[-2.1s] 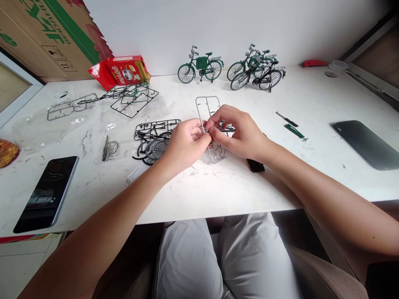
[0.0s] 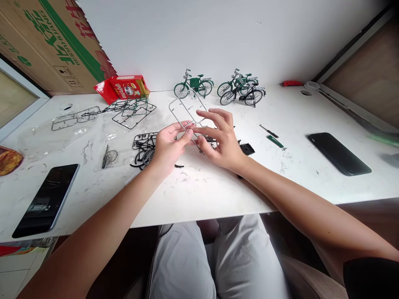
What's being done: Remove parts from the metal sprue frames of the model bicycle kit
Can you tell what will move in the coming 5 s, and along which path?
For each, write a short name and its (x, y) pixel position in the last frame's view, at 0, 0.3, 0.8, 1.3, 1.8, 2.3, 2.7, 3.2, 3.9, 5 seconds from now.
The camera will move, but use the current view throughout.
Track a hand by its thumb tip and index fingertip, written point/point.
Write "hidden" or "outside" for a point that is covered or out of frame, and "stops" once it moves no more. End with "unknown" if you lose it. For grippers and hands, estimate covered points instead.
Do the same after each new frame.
silver sprue frame: (193, 119) (196, 119) (199, 117) (195, 118) (198, 115) (201, 119) (203, 120) (200, 120) (199, 121) (198, 126)
left hand: (196, 130)/(192, 124) (198, 132)/(192, 124) (198, 131)/(193, 126) (197, 132)/(190, 119) (198, 129)/(193, 122) (200, 124)/(202, 127) (203, 126)/(205, 133) (198, 123)/(201, 129) (200, 126)/(203, 130) (202, 126)/(203, 140)
right hand: (199, 138)/(192, 134) (194, 140)/(193, 136) (210, 132)/(202, 128) (209, 125)/(206, 125) (196, 134)/(198, 126) (196, 134)/(200, 137) (200, 135)/(206, 141) (197, 132)/(201, 138) (200, 135)/(196, 142) (205, 142)/(202, 151)

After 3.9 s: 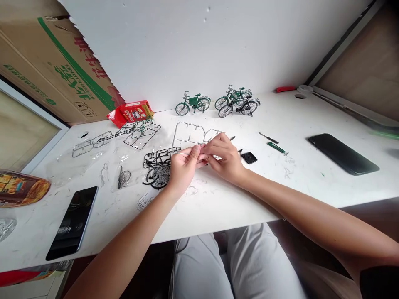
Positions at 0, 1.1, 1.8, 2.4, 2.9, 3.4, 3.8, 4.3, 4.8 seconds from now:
silver sprue frame: (201, 140) (201, 145) (197, 136) (201, 135) (197, 138) (213, 127) (214, 132) (210, 132) (208, 133)
left hand: (202, 145)/(205, 147) (204, 145)/(207, 156) (208, 150)/(202, 145) (202, 147)/(200, 139) (202, 147)/(200, 147) (205, 139)/(212, 130) (209, 144)/(213, 126) (205, 139)/(214, 135) (203, 135)/(216, 140)
right hand: (203, 152)/(200, 158) (208, 158)/(206, 167) (206, 146)/(203, 147) (204, 148)/(199, 148) (205, 146)/(202, 142) (210, 142)/(206, 137) (211, 141)/(206, 140) (208, 144)/(206, 140) (207, 147)/(206, 146)

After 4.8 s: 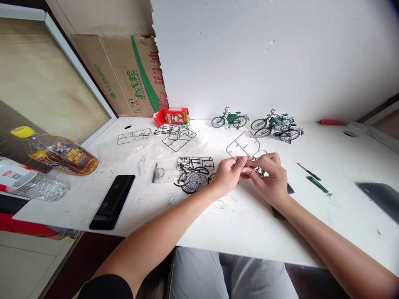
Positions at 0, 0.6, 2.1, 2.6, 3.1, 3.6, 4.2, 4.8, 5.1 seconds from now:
left hand: (248, 156)/(254, 162) (248, 156)/(259, 166) (245, 153)/(250, 156) (242, 154)/(247, 153) (243, 155)/(250, 155) (247, 155)/(252, 159) (256, 164)/(254, 173) (249, 161)/(251, 172) (241, 153)/(244, 157)
right hand: (245, 167)/(245, 166) (254, 171)/(252, 177) (240, 168)/(241, 163) (247, 164)/(242, 164) (243, 167)/(240, 163) (248, 166)/(243, 165) (256, 175)/(252, 178) (255, 174)/(250, 178) (250, 165)/(248, 165)

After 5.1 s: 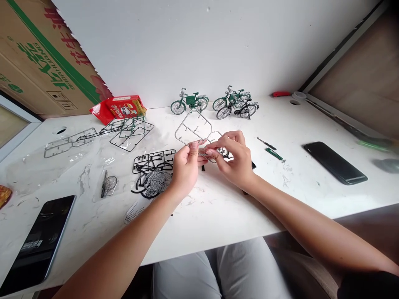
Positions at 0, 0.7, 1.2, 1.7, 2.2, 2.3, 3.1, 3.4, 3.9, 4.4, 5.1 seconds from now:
silver sprue frame: (203, 135) (205, 138) (204, 138) (202, 138) (204, 139) (205, 139) (214, 141) (217, 144) (212, 144) (213, 143) (212, 138)
left hand: (197, 139)/(205, 141) (204, 142)/(209, 139) (203, 142)/(210, 140) (200, 140)/(206, 139) (203, 140)/(210, 146) (205, 143)/(211, 147) (212, 151)/(217, 145) (213, 153)/(217, 150) (212, 147)/(212, 164) (208, 146)/(215, 152) (208, 152)/(210, 139)
right hand: (209, 150)/(207, 150) (210, 149)/(209, 147) (204, 155)/(198, 152) (207, 154)/(206, 149) (205, 155)/(202, 154) (204, 156)/(202, 153) (219, 154)/(209, 159) (220, 157)/(214, 165) (217, 160)/(212, 167) (214, 152)/(210, 157) (205, 155)/(204, 152)

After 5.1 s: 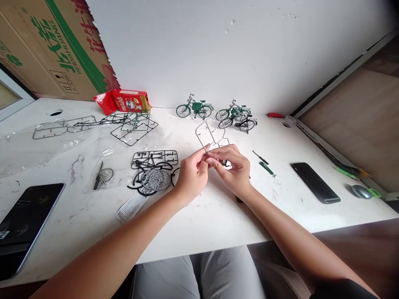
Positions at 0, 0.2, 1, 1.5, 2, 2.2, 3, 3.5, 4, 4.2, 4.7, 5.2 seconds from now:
left hand: (211, 157)/(213, 146) (211, 161)/(214, 145) (211, 166)/(218, 154) (214, 158)/(218, 153) (214, 161)/(216, 153) (215, 159)/(212, 157) (218, 158)/(210, 154) (224, 161)/(220, 162) (225, 164)/(221, 158) (225, 163)/(219, 162) (217, 161)/(213, 159) (220, 160)/(212, 155)
right hand: (208, 159)/(207, 157) (208, 160)/(207, 156) (209, 159)/(209, 151) (216, 151)/(215, 150) (216, 152)/(227, 136) (219, 148)/(220, 144) (226, 146)/(224, 148) (227, 144)/(224, 148) (229, 143)/(226, 146) (227, 144)/(224, 148) (226, 146)/(223, 150) (229, 144)/(225, 147)

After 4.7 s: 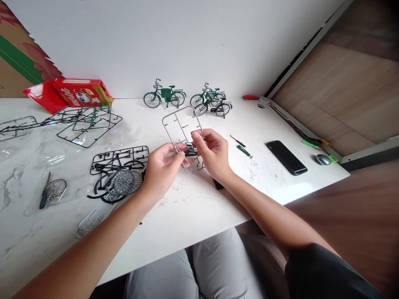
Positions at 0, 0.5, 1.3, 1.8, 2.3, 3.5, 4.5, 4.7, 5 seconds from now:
left hand: (188, 150)/(186, 149) (190, 149)/(183, 145) (186, 146)/(182, 142) (179, 154)/(186, 138) (186, 146)/(186, 143) (189, 146)/(190, 152) (186, 145)/(194, 157) (185, 144)/(192, 154) (184, 145)/(190, 154)
right hand: (194, 133)/(194, 138) (197, 131)/(196, 134) (188, 141)/(192, 136) (181, 152)/(183, 154) (181, 157)/(182, 158) (194, 161)/(187, 170) (196, 156)/(189, 167) (195, 157)/(187, 166) (193, 160)/(186, 169)

